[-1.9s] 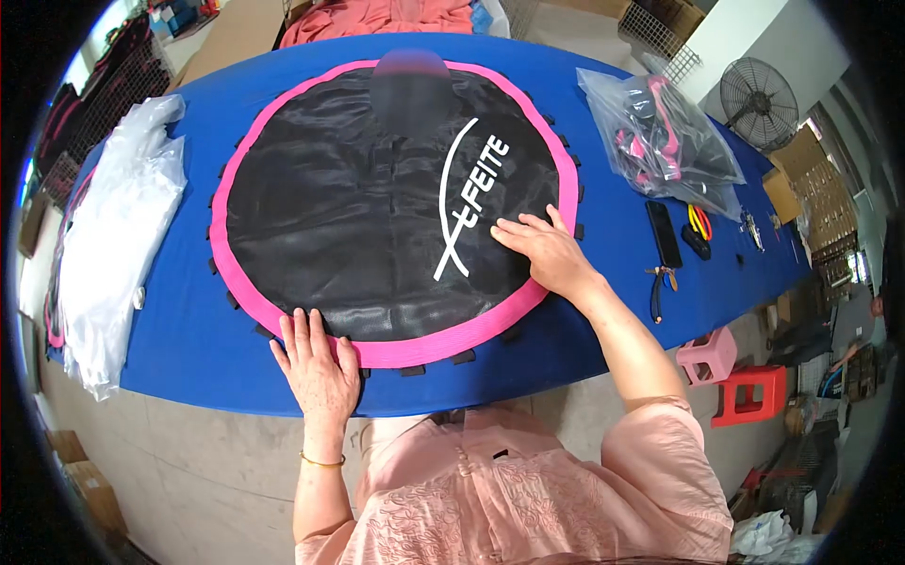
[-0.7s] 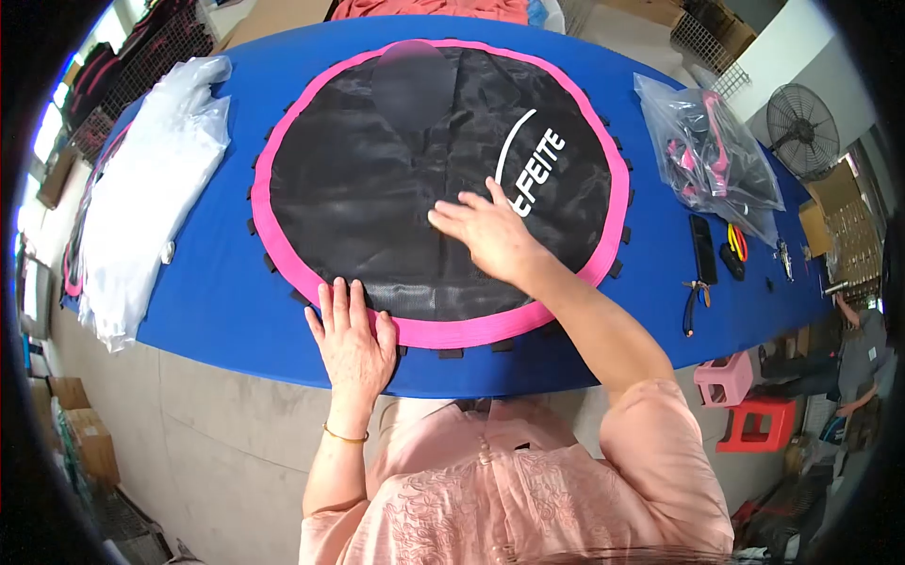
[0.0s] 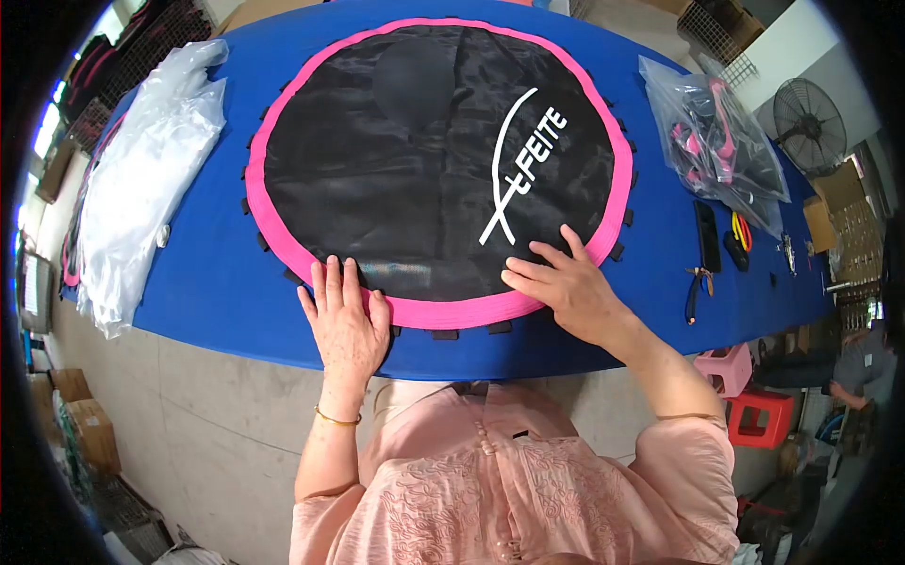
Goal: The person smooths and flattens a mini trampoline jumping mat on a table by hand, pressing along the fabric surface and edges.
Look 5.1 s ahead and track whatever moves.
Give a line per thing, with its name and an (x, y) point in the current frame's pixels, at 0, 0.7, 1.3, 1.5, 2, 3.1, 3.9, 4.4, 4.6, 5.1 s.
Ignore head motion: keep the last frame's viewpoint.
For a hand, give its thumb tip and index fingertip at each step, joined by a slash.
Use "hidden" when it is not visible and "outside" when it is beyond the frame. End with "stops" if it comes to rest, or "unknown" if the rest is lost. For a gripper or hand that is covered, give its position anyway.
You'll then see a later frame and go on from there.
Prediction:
right hand: (555, 290)/(508, 274) (586, 284)/(540, 266) (580, 280)/(533, 266) (548, 283)/(502, 271) (515, 280)/(471, 268) (578, 252)/(539, 231) (571, 227)/(537, 197) (611, 174)/(593, 147) (608, 161)/(591, 135) (602, 159)/(587, 135)

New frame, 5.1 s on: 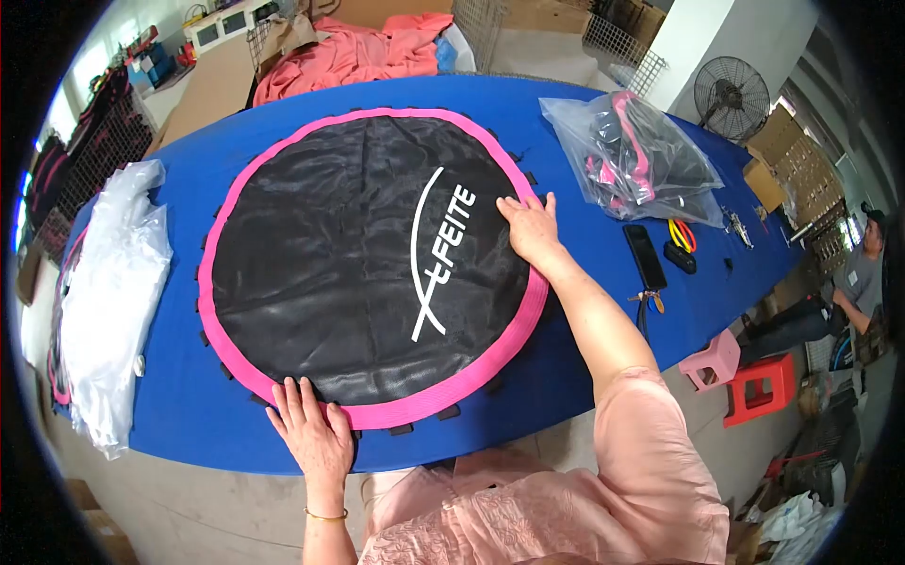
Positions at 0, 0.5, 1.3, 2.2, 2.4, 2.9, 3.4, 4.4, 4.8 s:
left hand: (330, 407)/(300, 381) (329, 405)/(300, 381) (327, 405)/(300, 380) (325, 405)/(298, 379) (326, 404)/(299, 380) (304, 390)/(276, 363) (367, 406)/(353, 377) (397, 389)/(368, 360) (454, 393)/(433, 361)

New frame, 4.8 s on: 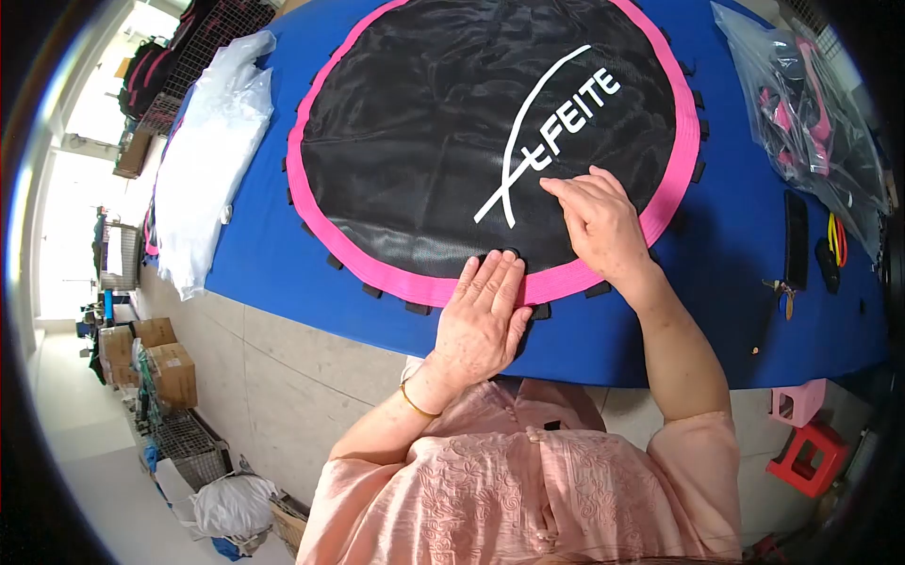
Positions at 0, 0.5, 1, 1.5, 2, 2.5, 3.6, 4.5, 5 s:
round black trampoline mat with pink border: (482, 123) (491, 122) (492, 123) (491, 121) (498, 112) (509, 110) (522, 109) (498, 107) (495, 107)
left hand: (524, 305)/(514, 259) (512, 299)/(498, 257) (484, 287)/(464, 249) (483, 277)/(470, 237) (522, 183)/(520, 147) (520, 220)/(538, 183) (519, 209)/(542, 174) (478, 116)/(480, 90) (478, 96)/(476, 71)
right hand: (568, 200)/(550, 182) (567, 200)/(551, 183) (567, 199)/(551, 184) (566, 200)/(550, 185) (568, 203)/(550, 185) (508, 304)/(487, 294) stops

